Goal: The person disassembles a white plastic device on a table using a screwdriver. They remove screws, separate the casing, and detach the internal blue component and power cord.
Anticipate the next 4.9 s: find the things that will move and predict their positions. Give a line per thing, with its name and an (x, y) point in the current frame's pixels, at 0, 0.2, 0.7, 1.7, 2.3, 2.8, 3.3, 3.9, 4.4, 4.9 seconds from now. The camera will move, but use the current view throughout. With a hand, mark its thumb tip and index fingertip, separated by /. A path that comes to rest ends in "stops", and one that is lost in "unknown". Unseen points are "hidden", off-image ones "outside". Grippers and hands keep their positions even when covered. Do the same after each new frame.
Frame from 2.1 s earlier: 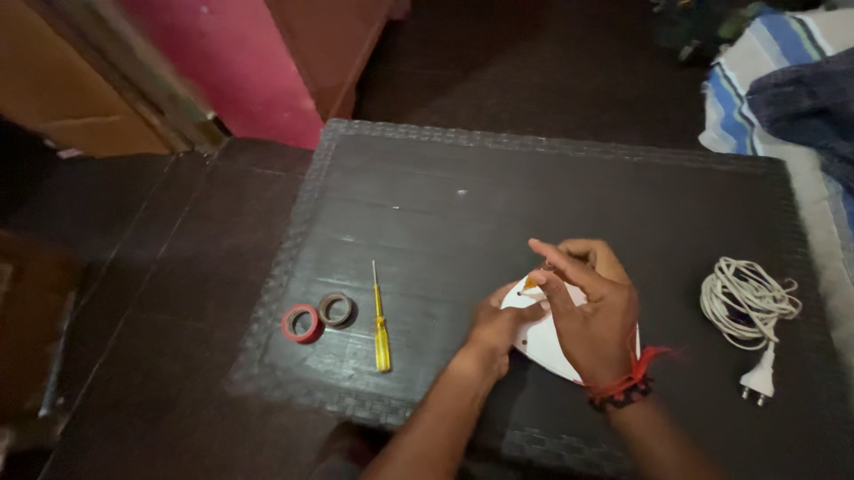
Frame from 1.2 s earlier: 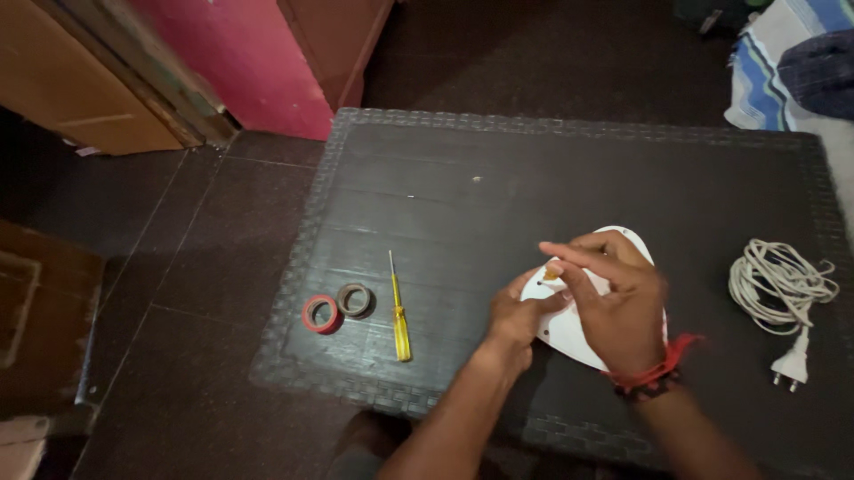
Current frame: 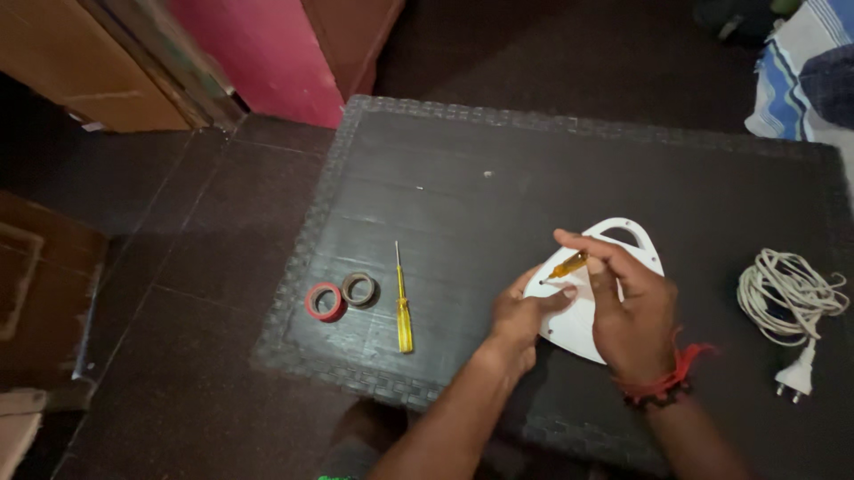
amber-handled screwdriver: (567, 267) (554, 277) (555, 273) (566, 269) (563, 275) stops
right hand: (590, 259)/(568, 237) (555, 274)/(549, 249) (562, 272)/(548, 243) (577, 267)/(581, 251) (573, 269)/(579, 253) (573, 271)/(573, 255) (566, 271)/(568, 256) (577, 266)/(561, 244) stops

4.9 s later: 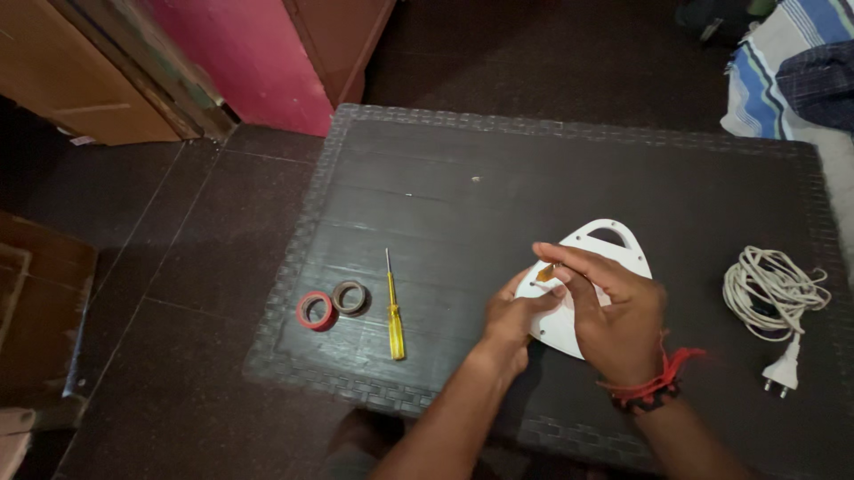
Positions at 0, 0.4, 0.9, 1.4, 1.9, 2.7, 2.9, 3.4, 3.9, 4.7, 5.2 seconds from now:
amber-handled screwdriver: (546, 273) (549, 273) (552, 274) (552, 269) (551, 269) (553, 269) (545, 279) (547, 274) (554, 266) (648, 318) (591, 302)
white plastic back casing: (587, 289) (588, 290) (589, 290) (591, 291) (590, 290) (590, 291) (590, 291) (590, 292) (589, 291) (565, 282) (542, 267)
left hand: (561, 293)/(553, 266) (561, 291)/(551, 266) (561, 294)/(552, 269) (560, 291)/(551, 268) (561, 293)/(552, 268) (565, 293)/(556, 267) (563, 293)/(555, 266) (560, 296)/(553, 268) (563, 289)/(549, 265) (524, 262)/(523, 234) (507, 247)/(501, 234)
right hand: (560, 267)/(545, 245) (563, 265)/(554, 238) (561, 266)/(552, 238) (566, 266)/(554, 234) (565, 267)/(548, 240) (570, 262)/(559, 239) (546, 276)/(543, 255) (557, 266)/(550, 248) (574, 265)/(564, 231) (647, 246)/(615, 243) (563, 320)/(569, 294)

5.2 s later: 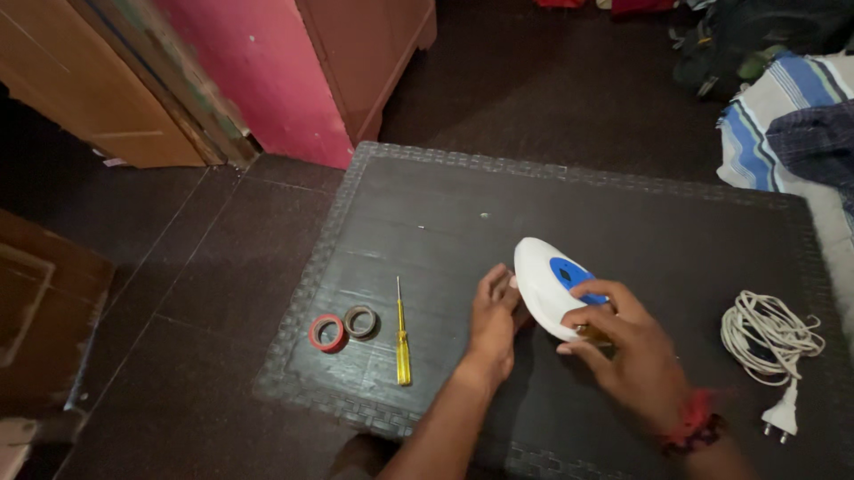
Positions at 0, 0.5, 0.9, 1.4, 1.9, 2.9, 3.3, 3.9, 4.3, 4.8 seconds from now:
amber-handled screwdriver: (591, 333) (565, 342) (563, 333) (555, 331) (562, 329) (584, 330) (588, 337) (623, 346) (620, 350) (595, 361)
white plastic back casing: (544, 299) (565, 296) (564, 288) (562, 288) (563, 286) (544, 264) (538, 279) (557, 286) (557, 287) (548, 285)
white front casing with round hole: (558, 289) (571, 286) (577, 276) (574, 281) (576, 277) (571, 266) (557, 278) (614, 280) (619, 280) (614, 288)
left hand: (511, 279)/(506, 266) (504, 299)/(531, 316) (503, 302)/(530, 301) (496, 299)/(525, 300) (536, 310)/(548, 297) (485, 269)/(542, 264) (470, 274)/(529, 257) (493, 267)/(522, 257) (500, 269)/(510, 258) (477, 272)/(499, 263)
right hand: (564, 351)/(570, 326) (542, 348)/(551, 335) (541, 332)/(554, 325) (535, 333)/(546, 323) (540, 330)/(551, 319) (559, 340)/(569, 307) (552, 343)/(558, 306) (621, 325)/(599, 299) (627, 299)/(598, 295) (611, 299)/(593, 292)

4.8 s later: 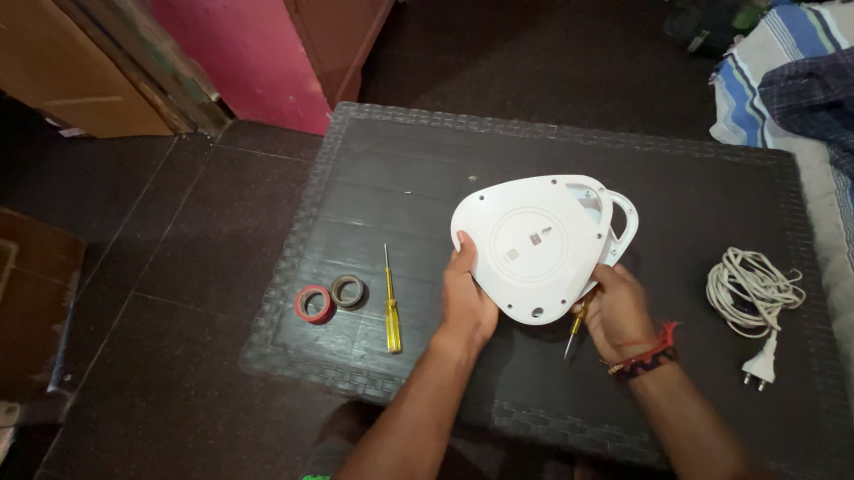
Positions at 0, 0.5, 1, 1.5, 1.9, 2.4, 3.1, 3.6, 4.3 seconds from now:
amber-handled screwdriver: (578, 320) (577, 317) (640, 260) (580, 269) (583, 266) (565, 275) (543, 276) (545, 279) (540, 271)
white plastic back casing: (531, 247) (530, 235) (507, 234) (507, 232) (514, 227) (511, 230) (498, 233) stops
white front casing with round hole: (598, 247) (592, 242) (570, 235) (575, 226) (581, 221) (580, 220) (563, 224) stops
left hand: (459, 236)/(482, 226) (485, 232)/(473, 218) (502, 244)/(493, 230) (501, 241)/(493, 227) (492, 238)/(506, 228) (487, 246)/(502, 232) (463, 234)/(482, 226) stops
right hand: (594, 259)/(576, 252) (580, 261)/(566, 262) (631, 243)/(639, 219) (572, 269)/(573, 252) (578, 263)/(571, 249) (552, 281)/(552, 246) (540, 279)/(537, 252) (546, 276)/(544, 253) (548, 272)/(539, 255)

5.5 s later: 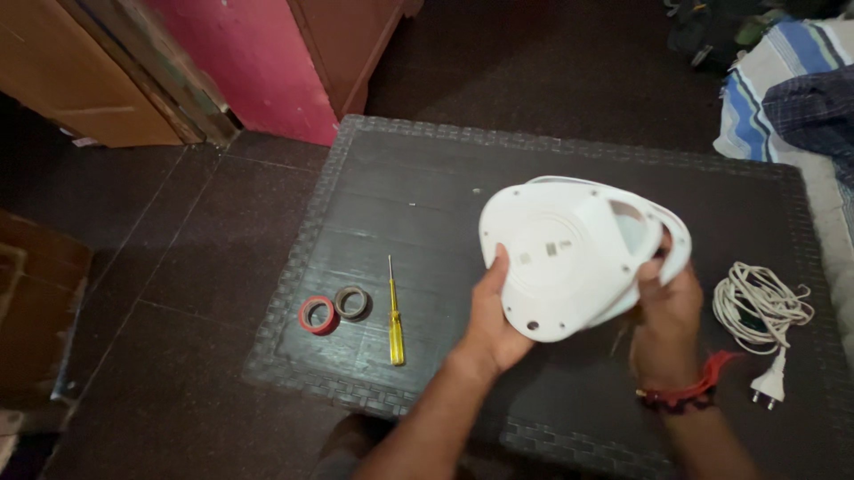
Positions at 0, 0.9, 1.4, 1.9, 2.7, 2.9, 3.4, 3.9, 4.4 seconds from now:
amber-handled screwdriver: (626, 324) (648, 324) (657, 325) (656, 306) (654, 363) (678, 368) (751, 383) (726, 341) (701, 298)
white plastic back casing: (563, 259) (495, 275) (484, 276) (475, 271) (556, 292) (572, 287) (656, 378) (651, 357) (651, 357)
white front casing with round hole: (627, 251) (552, 278) (671, 260) (630, 223) stops
blue and black socket reel: hidden (513, 279) (513, 272) (501, 265) (581, 275) (595, 272) (686, 383) (686, 374) (686, 374)
left hand: (500, 247)/(548, 243) (479, 255)/(523, 244) (481, 256)/(522, 243) (460, 253)/(499, 241) (545, 306)/(540, 275) (567, 304)/(562, 270) (603, 355)/(619, 363) (586, 360)/(584, 328) (563, 325)/(561, 319)
right hand: (648, 260)/(640, 225) (580, 310)/(565, 266) (738, 268)/(710, 259) (679, 283)/(691, 271) (625, 289)/(608, 294) (646, 298)/(626, 298) (735, 379)/(719, 373) (740, 343)/(725, 327) (626, 302)/(628, 302)

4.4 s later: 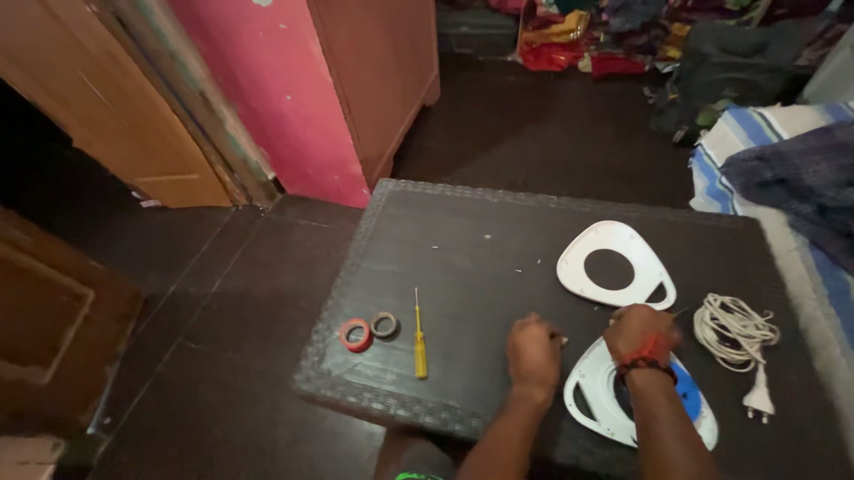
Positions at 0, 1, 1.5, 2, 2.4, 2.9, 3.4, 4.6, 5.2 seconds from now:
amber-handled screwdriver: (671, 317) (659, 315) (659, 315) (659, 315) (659, 315) (659, 315) (676, 339) (685, 370) (698, 302)
white plastic back casing: (627, 396) (627, 396) (627, 396) (627, 396) (627, 396) (627, 396) (627, 396) (612, 364) (630, 280)
blue and black socket reel: (674, 391) (674, 391) (674, 391) (674, 391) (674, 391) (674, 391) (674, 391) (643, 375) (536, 305)
small metal screw: (518, 271) (508, 280) (478, 273) (450, 267) stops
small metal screw: (539, 261) (519, 267) (483, 263) (449, 260) stops
left hand: (560, 338)/(558, 333) (445, 281)/(447, 278) (431, 268)/(434, 259) (426, 263)/(428, 257) (432, 272)/(428, 257) (446, 298)/(446, 279) (586, 447)/(565, 410) (653, 428)/(639, 345) (577, 325)/(529, 281)
right hand: (613, 324)/(616, 326) (500, 282)/(527, 249) (438, 256)/(429, 231) (463, 264)/(461, 240) (443, 293)/(467, 263) (514, 304)/(507, 268) (696, 356)/(666, 324) (677, 379)/(687, 374) (685, 311)/(685, 304)

